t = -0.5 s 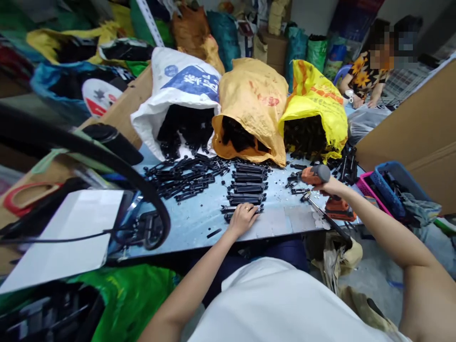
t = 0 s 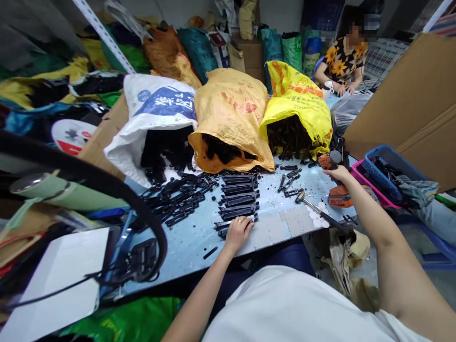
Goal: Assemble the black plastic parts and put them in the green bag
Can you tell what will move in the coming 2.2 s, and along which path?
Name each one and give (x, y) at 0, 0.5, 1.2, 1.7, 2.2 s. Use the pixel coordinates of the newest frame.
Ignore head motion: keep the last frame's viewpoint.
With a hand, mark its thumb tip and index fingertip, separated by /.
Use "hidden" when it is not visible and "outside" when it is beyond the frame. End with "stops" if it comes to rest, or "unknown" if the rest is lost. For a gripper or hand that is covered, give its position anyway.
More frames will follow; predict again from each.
bunch of long black plastic parts: (234, 226) (235, 228) (235, 232) (243, 216) (238, 195)
left hand: (250, 223)/(251, 221) (221, 233)/(223, 231) (224, 235)/(223, 235) (238, 233)/(237, 231) (236, 209)/(234, 205)
right hand: (321, 172)/(327, 171) (287, 195)/(286, 191) (249, 226)/(254, 224) (254, 200)/(260, 206) (242, 179)/(242, 176)

